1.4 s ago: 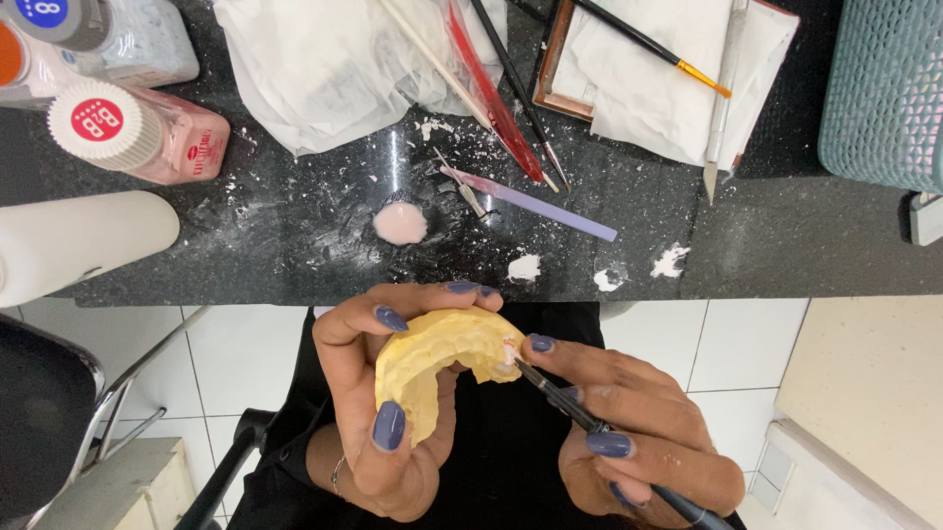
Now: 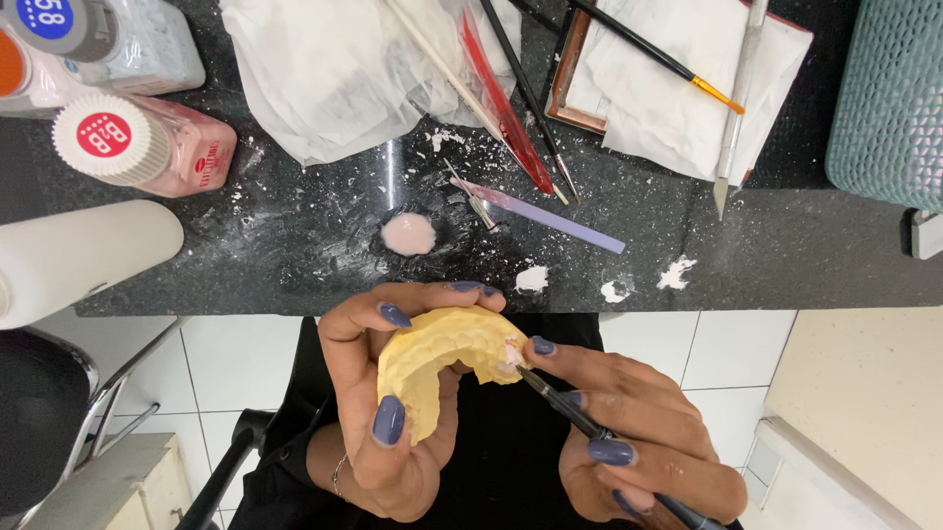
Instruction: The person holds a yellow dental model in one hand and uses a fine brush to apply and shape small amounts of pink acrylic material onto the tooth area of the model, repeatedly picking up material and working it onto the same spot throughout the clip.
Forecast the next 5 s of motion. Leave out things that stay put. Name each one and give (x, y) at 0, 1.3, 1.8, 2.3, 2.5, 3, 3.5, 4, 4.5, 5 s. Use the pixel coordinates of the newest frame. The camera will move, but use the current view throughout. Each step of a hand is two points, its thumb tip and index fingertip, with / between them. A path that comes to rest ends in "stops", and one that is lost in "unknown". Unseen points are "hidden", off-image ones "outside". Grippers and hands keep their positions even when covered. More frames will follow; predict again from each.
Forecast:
yellow dental model: (445, 344) (493, 348) (494, 349) (495, 355) (499, 351) (417, 317) (429, 333) (428, 330) (468, 361) (467, 361)
fine brush with blue-gray handle: (648, 480) (744, 411) (743, 408) (744, 401) (760, 375) (626, 434) (613, 450) (626, 446) (729, 441) (720, 456)
left hand: (390, 393)/(397, 320) (461, 296)/(525, 281) (460, 299)/(525, 282) (462, 305)/(526, 290) (461, 303)/(524, 285) (373, 367)/(367, 282) (395, 398)/(378, 318) (388, 387)/(384, 298) (404, 311)/(473, 271) (411, 310)/(477, 273)
right hand: (560, 426)/(632, 429) (681, 426)/(650, 390) (697, 426)/(641, 392) (703, 422)/(648, 391) (732, 393)/(668, 373) (590, 406)/(591, 376) (563, 410)/(578, 387) (599, 415)/(610, 387) (674, 447)/(642, 409) (680, 470)/(626, 430)

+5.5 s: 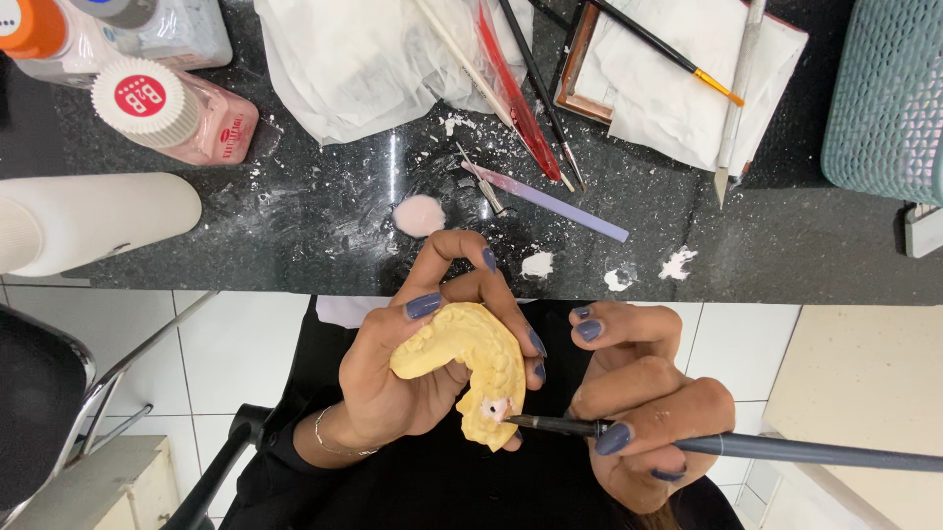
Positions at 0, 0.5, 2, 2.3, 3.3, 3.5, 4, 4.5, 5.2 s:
yellow dental model: (476, 346) (478, 346) (457, 309) (447, 304) (459, 318) (464, 320) (468, 321) (461, 301) (377, 170)
fine brush with blue-gray handle: (722, 443) (723, 442) (646, 445) (676, 361) (656, 446) (654, 446) (655, 450) (714, 401) (694, 260)
left hand: (419, 294)/(484, 262) (421, 293)/(487, 263) (410, 261)/(475, 242) (401, 306)/(419, 235) (424, 264)/(497, 254) (430, 265)/(502, 258) (431, 268)/(505, 257) (424, 249)/(494, 240) (330, 188)/(335, 128)
right hand: (683, 461)/(630, 420) (685, 451)/(633, 412) (610, 430)/(588, 397) (629, 352)/(623, 325) (608, 445)/(598, 419) (602, 438)/(594, 418) (603, 436)/(594, 421) (664, 388)/(658, 372) (639, 216)/(648, 211)

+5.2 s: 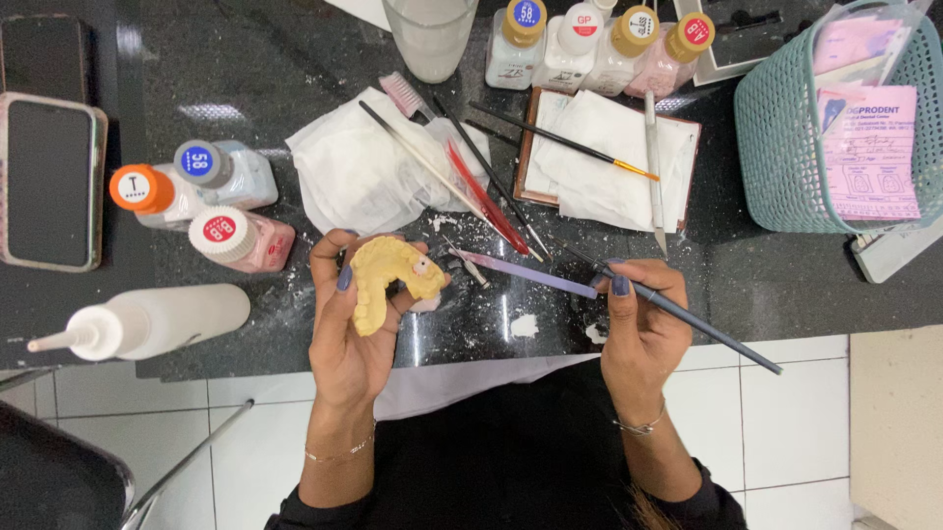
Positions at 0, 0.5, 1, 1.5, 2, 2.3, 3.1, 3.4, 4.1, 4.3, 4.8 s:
yellow dental model: (387, 265) (397, 275) (398, 274) (410, 278) (411, 284) (403, 283) (355, 269) (361, 269) (365, 265) (342, 270) (422, 313)
fine brush with blue-gray handle: (678, 311) (700, 105) (593, 186) (527, 235) (519, 257) (515, 266) (591, 349) (591, 346) (569, 349) (586, 338) (604, 346)
left hand: (350, 283)/(352, 237) (348, 270)/(383, 246) (352, 274)/(387, 245) (368, 274)/(398, 226) (367, 272)/(407, 237) (356, 290)/(400, 237) (306, 296)/(363, 223) (313, 296)/(371, 225) (319, 294)/(375, 220) (276, 311)/(338, 221) (400, 323)/(433, 257)
right hand: (619, 278)/(627, 273) (634, 93)/(653, 71) outside/(553, 8) (512, 243)/(500, 222) (507, 274)/(487, 242) (495, 274)/(474, 242) (534, 333)/(525, 326) (530, 328)/(525, 322) (521, 335)/(516, 326) (565, 336)/(548, 331) (580, 350)/(576, 337)

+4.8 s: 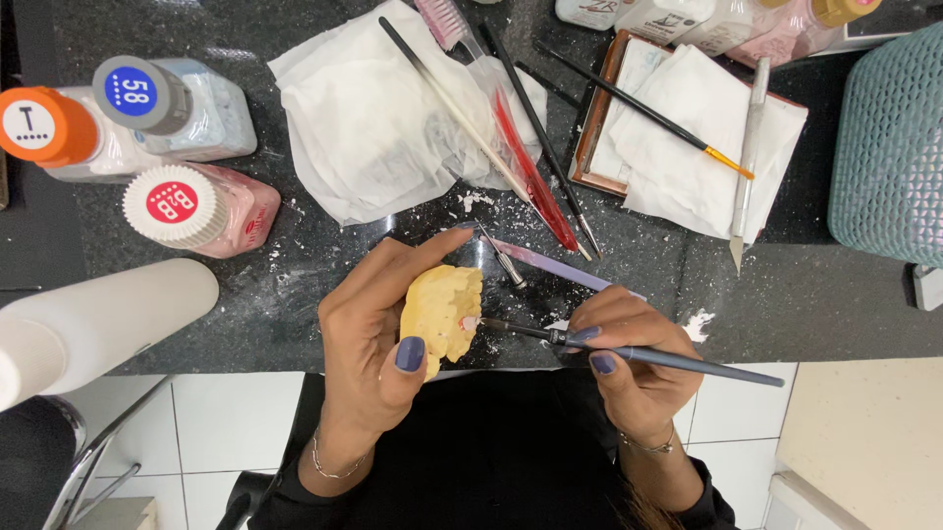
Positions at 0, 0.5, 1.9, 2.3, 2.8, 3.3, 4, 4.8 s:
yellow dental model: (438, 311) (439, 312) (449, 354) (453, 317) (458, 272) (464, 270) (465, 283) (469, 292)
fine brush with blue-gray handle: (631, 352) (620, 357) (648, 442) (612, 408) (609, 408) (607, 409) (588, 419) (583, 427)
left hand: (419, 336)/(449, 234) (416, 329)/(451, 238) (438, 472)/(415, 296) (392, 383)/(460, 266) (397, 309)/(456, 223) (405, 298)/(467, 232) (437, 331)/(440, 227) (441, 343)/(467, 254)
right hand: (604, 354)/(599, 337) (580, 356)/(578, 342) (679, 477)/(680, 435) (588, 396)/(606, 375) (576, 397)/(597, 361) (580, 396)/(596, 361) (554, 398)/(562, 361) (554, 404)/(547, 361)

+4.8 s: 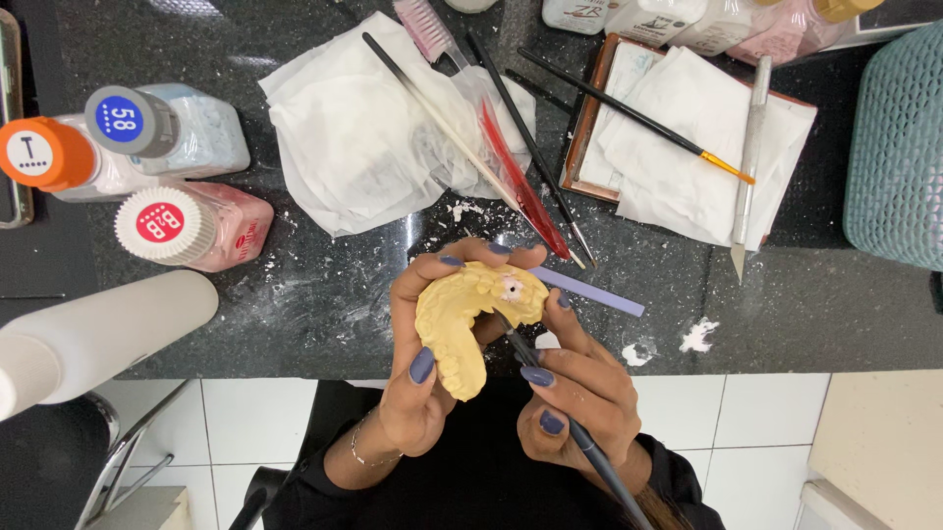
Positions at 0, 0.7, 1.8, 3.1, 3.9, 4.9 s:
yellow dental model: (461, 300) (461, 293) (463, 292) (465, 294) (457, 291) (347, 270)
fine brush with blue-gray handle: (581, 436) (577, 434) (571, 425) (567, 426) (615, 442) (606, 376)
left hand: (431, 352)/(462, 262) (422, 329)/(450, 245) (435, 330)/(459, 248) (438, 338)/(464, 250) (426, 333)/(435, 238) (292, 313)/(321, 217)
right hand: (551, 412)/(546, 368) (552, 420)/(552, 380) (547, 394)/(541, 356) (540, 392)/(537, 358) (603, 427)/(606, 391) (529, 337)/(533, 327)

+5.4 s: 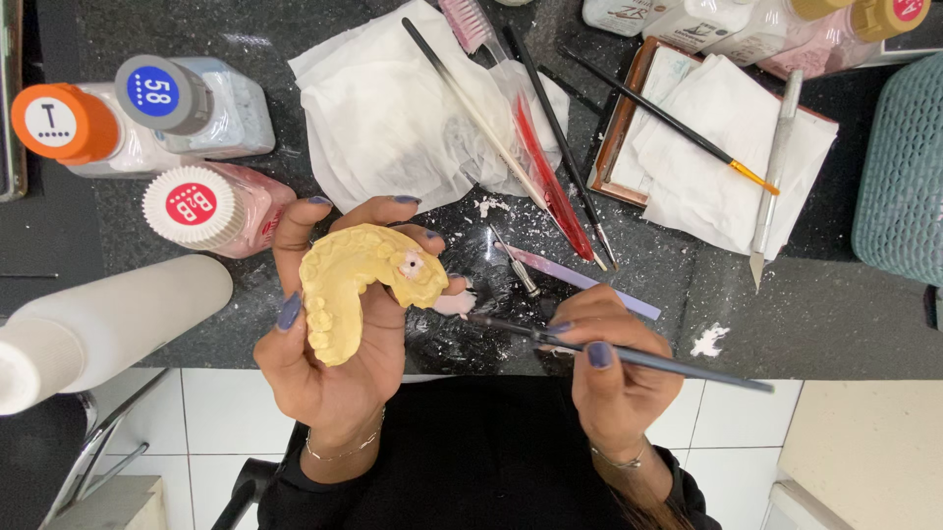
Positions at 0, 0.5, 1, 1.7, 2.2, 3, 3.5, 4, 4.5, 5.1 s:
yellow dental model: (358, 261) (457, 293) (459, 289) (458, 297) (458, 298) (439, 292) (458, 354) (461, 359) (465, 367) (465, 366)
fine brush with blue-gray handle: (619, 353) (660, 391) (653, 408) (627, 426) (627, 423) (639, 432) (610, 468) (606, 467) (615, 480) (601, 478)
left hand: (297, 302)/(327, 207) (394, 294)/(473, 243) (405, 294)/(479, 253) (407, 301)/(483, 261) (406, 304)/(481, 264) (400, 332)/(444, 246) (424, 428)/(447, 313) (425, 431)/(451, 323) (437, 438)/(455, 335) (435, 435)/(449, 331)
right hand: (589, 346)/(566, 329) (649, 400)/(643, 375) (645, 422)/(652, 391) (598, 423)/(614, 412) (603, 412)/(618, 404) (620, 434)/(620, 411) (607, 478)/(605, 435) (594, 473)/(605, 437) (618, 492)/(627, 451) (597, 493)/(613, 453)

